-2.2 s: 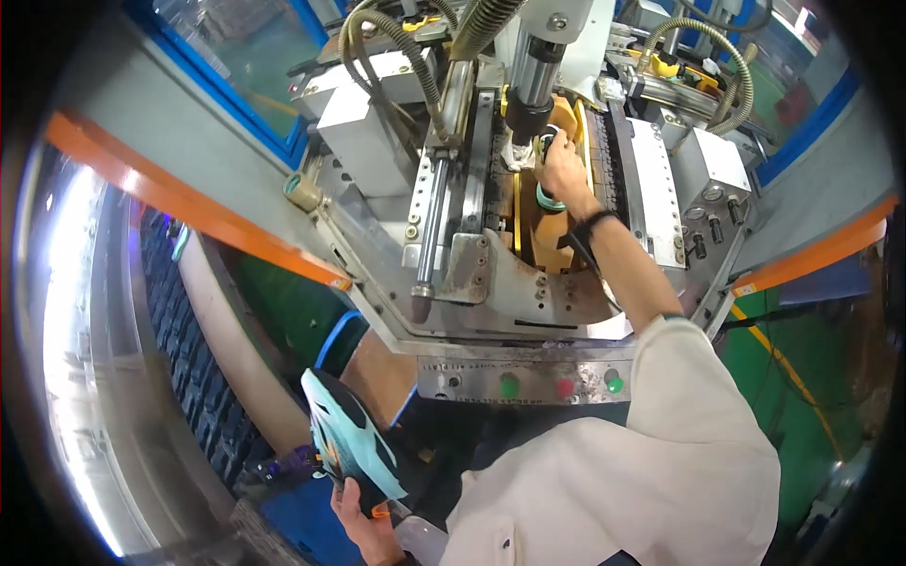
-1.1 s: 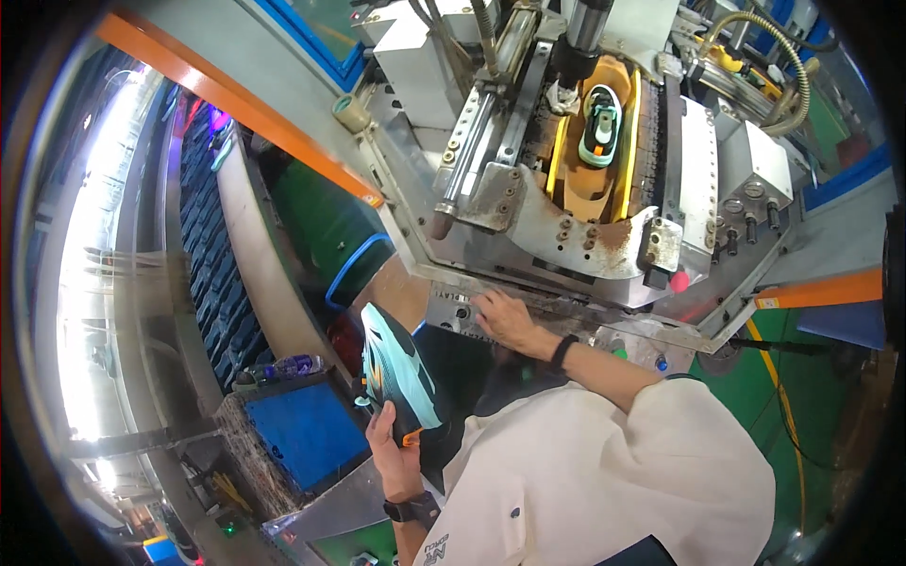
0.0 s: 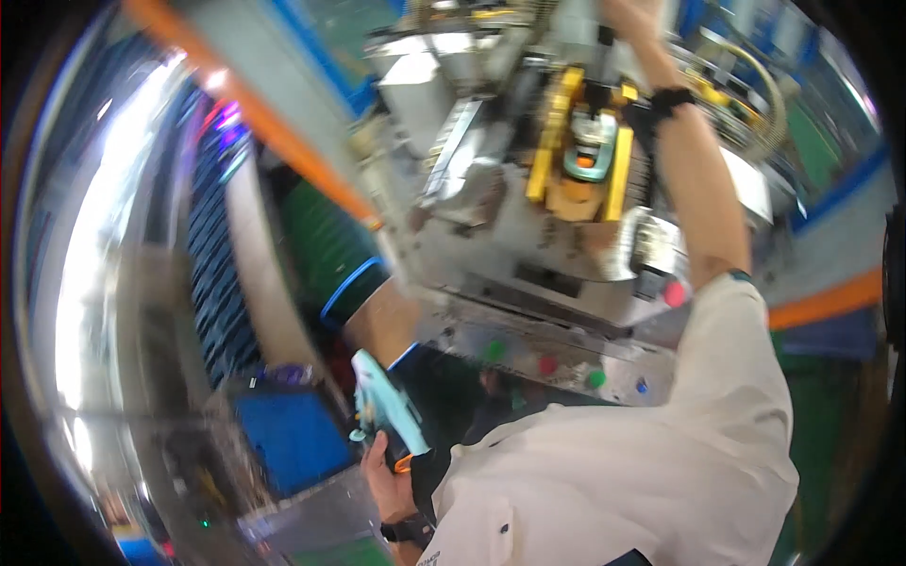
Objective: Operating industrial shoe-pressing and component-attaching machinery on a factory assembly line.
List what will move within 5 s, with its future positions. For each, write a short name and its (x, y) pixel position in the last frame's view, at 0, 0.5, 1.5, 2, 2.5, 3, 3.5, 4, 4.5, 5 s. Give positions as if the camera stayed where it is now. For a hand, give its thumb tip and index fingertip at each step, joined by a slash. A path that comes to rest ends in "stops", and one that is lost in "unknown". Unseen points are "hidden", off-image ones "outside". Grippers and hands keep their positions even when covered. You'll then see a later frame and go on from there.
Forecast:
black and turquoise sneaker: (386, 410) (389, 514) (327, 561) (342, 555) outside stops
black and turquoise sneaker: hidden (156, 520) (157, 518) (152, 511) (132, 486) (326, 386) (691, 266) (743, 258) (608, 167) (595, 163)
black and turquoise sneaker: hidden hidden hidden hidden hidden (601, 160) (601, 160) (584, 157) (440, 281) (379, 407)
left hand: (381, 437)/(381, 427) (402, 517)/(402, 513) (332, 551)/(339, 563) (356, 548)/(356, 559) (345, 548)/(341, 548) (299, 426)/(317, 394) (614, 211)/(583, 187) (590, 170)/(577, 162) (408, 337)/(408, 309) (408, 445)/(388, 427)
right hand: outside (302, 132)/(291, 113) (155, 511)/(157, 526) (151, 506)/(147, 517) (92, 474)/(77, 450) (305, 351)/(320, 295) (699, 289)/(714, 262) (757, 271)/(775, 257) (603, 148)/(619, 140) (500, 307)/(495, 299)

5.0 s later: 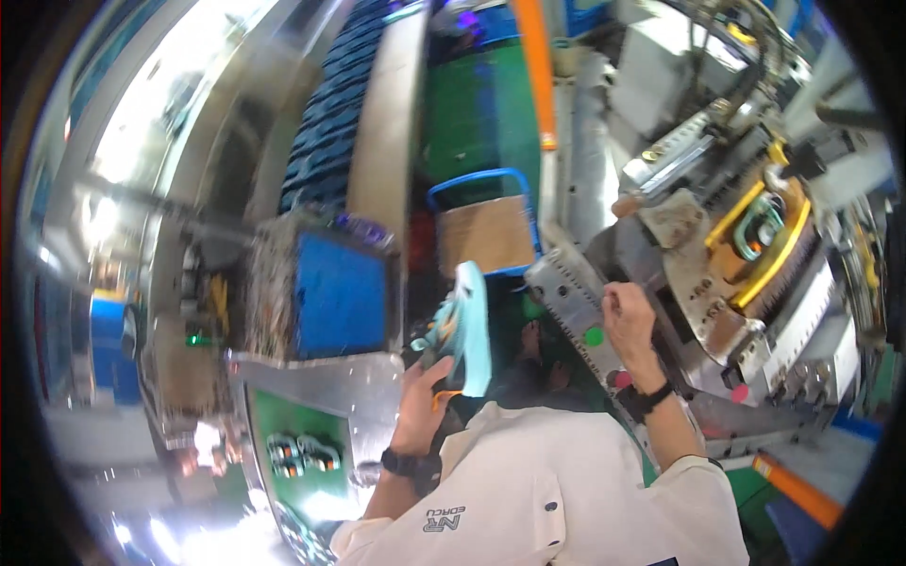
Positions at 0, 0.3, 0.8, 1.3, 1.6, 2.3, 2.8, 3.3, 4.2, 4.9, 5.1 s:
black and turquoise sneaker: (459, 333) (427, 397) (348, 432) (293, 436) (284, 430) (280, 441) stops
black and turquoise sneaker: (131, 337) (131, 337) (131, 337) (131, 337) (128, 320) (126, 334) (144, 311) (617, 327) (826, 327) (763, 233) (763, 233)
black and turquoise sneaker: hidden hidden hidden hidden hidden hidden hidden (798, 349) (775, 253) (477, 310) (474, 358)
left hand: (458, 381)/(446, 351) (437, 438)/(427, 414) (349, 436)/(350, 438) (297, 435)/(298, 439) (295, 426)/(290, 440) (295, 410)/(292, 409) (191, 352)/(195, 305) (576, 345)/(594, 289) (758, 249)/(755, 251) (449, 342)/(450, 328) (462, 381)/(468, 372)
right hand: (616, 297)/(617, 287) (589, 304)/(586, 294) (321, 186)/(311, 179) (119, 314)/(103, 306) (131, 310)/(116, 302) (130, 336)/(113, 320) (161, 343)/(116, 301) (619, 370)/(664, 314) (836, 328)/(844, 336) (713, 238)/(731, 222) (605, 305)/(606, 297)

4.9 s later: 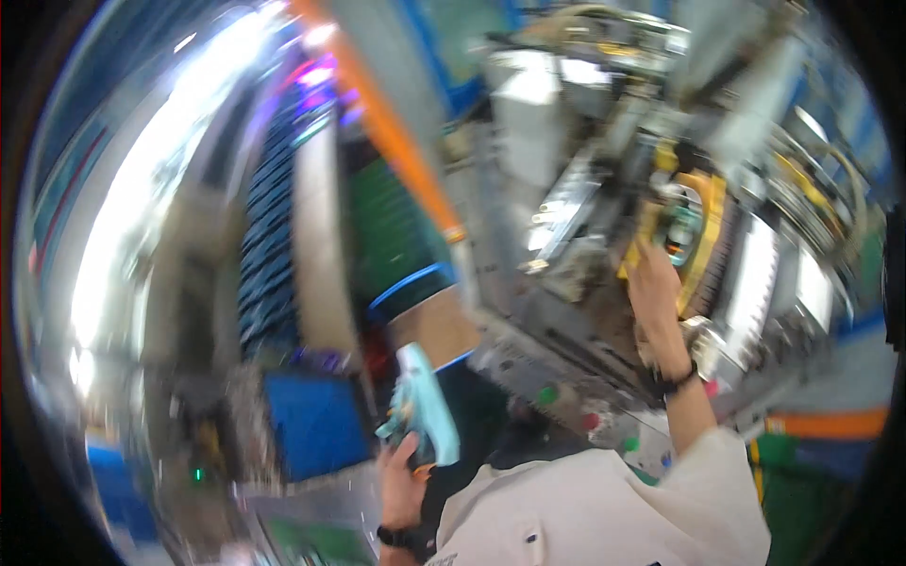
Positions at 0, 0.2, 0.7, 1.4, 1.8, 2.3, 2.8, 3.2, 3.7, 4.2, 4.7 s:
black and turquoise sneaker: (422, 408) (434, 448) (368, 528) (347, 537) (375, 532) (399, 517) (374, 519) (329, 550) (291, 545) stops
black and turquoise sneaker: hidden hidden hidden hidden hidden hidden hidden (136, 395) (136, 395) (136, 392) (129, 463)
left hand: (413, 437)/(413, 425) (440, 466)/(444, 457) (386, 521)/(392, 518) (354, 541)/(360, 538) (387, 537)/(383, 536) (416, 523)/(403, 532) (402, 514)/(403, 514) (361, 545)/(349, 547) (314, 531)/(311, 542) (364, 519)/(372, 515) (334, 512)/(334, 503)
right hand: (631, 263)/(643, 241) (550, 362)/(549, 355) (555, 351)/(551, 342) (576, 351)/(585, 343) (570, 349)/(577, 345) (571, 350)/(577, 343) (465, 301)/(471, 288) (147, 382)/(140, 373) (131, 347)/(117, 325) (143, 355)/(123, 335) (138, 422)/(116, 412)

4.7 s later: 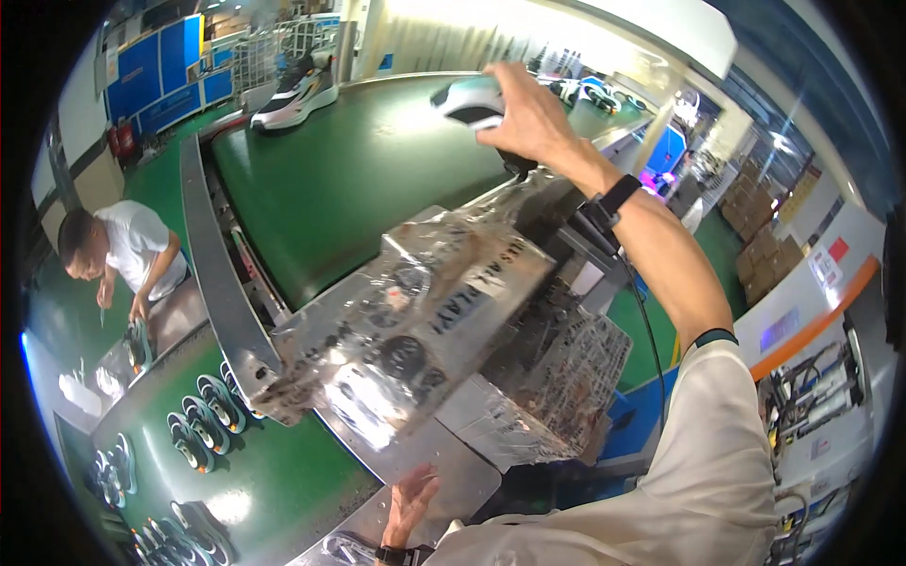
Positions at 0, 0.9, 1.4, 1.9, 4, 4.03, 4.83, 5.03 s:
black and turquoise sneaker: (484, 113) (742, 496) outside (733, 560) hidden hidden hidden hidden
black and turquoise sneaker: hidden (772, 526) (747, 518) (752, 522) (307, 488) stops
black and turquoise sneaker: hidden hidden hidden hidden hidden hidden (278, 82) (320, 84)
left hand: (438, 481)/(427, 466) (723, 502)/(724, 477) (734, 523)/(732, 503) (735, 520)/(731, 523) (253, 471)/(237, 472) (232, 458)/(218, 456) (265, 117)/(241, 94) (284, 113)/(288, 64)
right hand: (482, 128)/(495, 72) (732, 506)/(741, 492) outside (753, 552)/(752, 561) (615, 325)/(615, 316) (612, 324)/(612, 318) (601, 334)/(602, 333) (598, 332)/(601, 330)

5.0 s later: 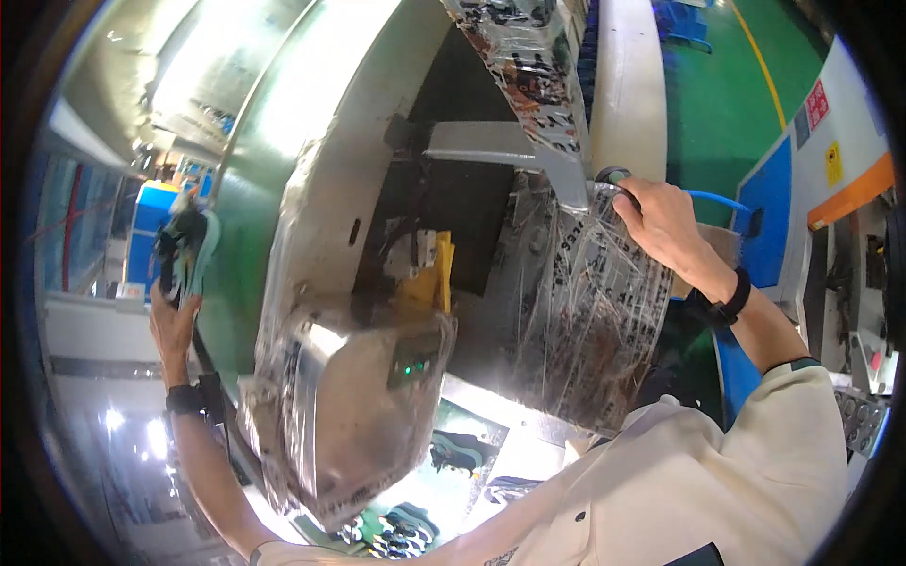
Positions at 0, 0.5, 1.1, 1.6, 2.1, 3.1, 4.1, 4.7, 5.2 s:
black and turquoise sneaker: hidden hidden hidden hidden hidden hidden (816, 361) (729, 452) (554, 444)
black and turquoise sneaker: (185, 252) (615, 356) (605, 353) (569, 354) (630, 357) hidden hidden hidden hidden
left hand: (191, 299)/(161, 278) (528, 440)/(498, 368) (585, 349)/(526, 311) (580, 350)/(515, 322) (578, 347)/(510, 315) unknown
right hand: (619, 199)/(626, 190) (657, 391)/(642, 236) (614, 346)/(583, 282) (611, 315)/(594, 265) (635, 320)/(663, 256) unknown

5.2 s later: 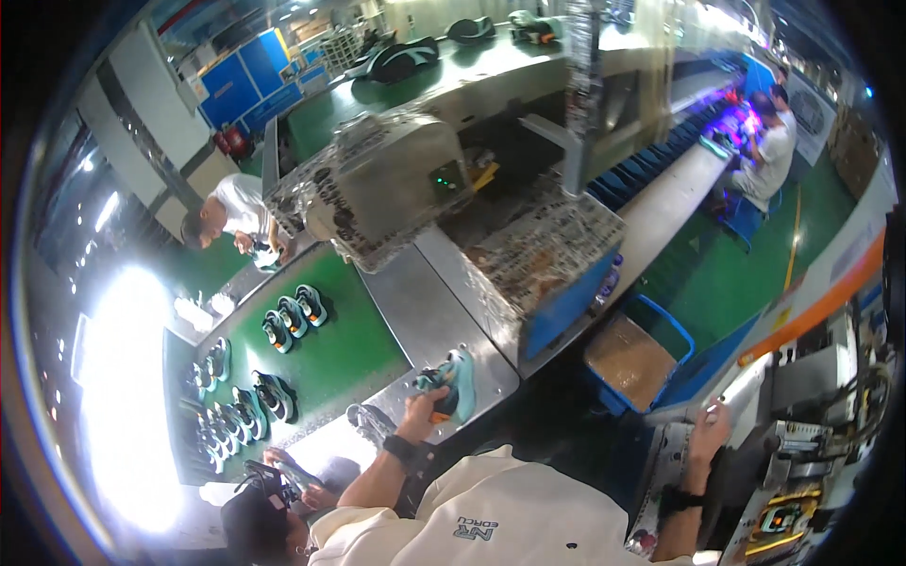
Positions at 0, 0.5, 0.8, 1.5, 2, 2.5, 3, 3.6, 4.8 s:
black and turquoise sneaker: (446, 386) (361, 322) (343, 303) hidden hidden hidden hidden hidden (349, 319)
black and turquoise sneaker: hidden hidden hidden hidden hidden hidden (791, 544) (800, 527) (553, 427)
black and turquoise sneaker: (401, 59) (401, 59) (401, 59) (421, 60) (545, 155) (746, 463) hidden hidden (777, 514)
left hand: (446, 389)/(446, 387) (350, 314)/(350, 315) (345, 300)/(328, 304) (369, 316)/(361, 312) (471, 179)/(562, 187) (742, 434)/(746, 461) (770, 539)/(773, 519) (776, 520)/(770, 522) (523, 429)/(526, 431)
right hand: (706, 412)/(714, 400) (434, 69)/(413, 44) (358, 89)/(345, 68) (416, 56)/(420, 34) (614, 76)/(613, 54) (800, 483)/(808, 470) unknown

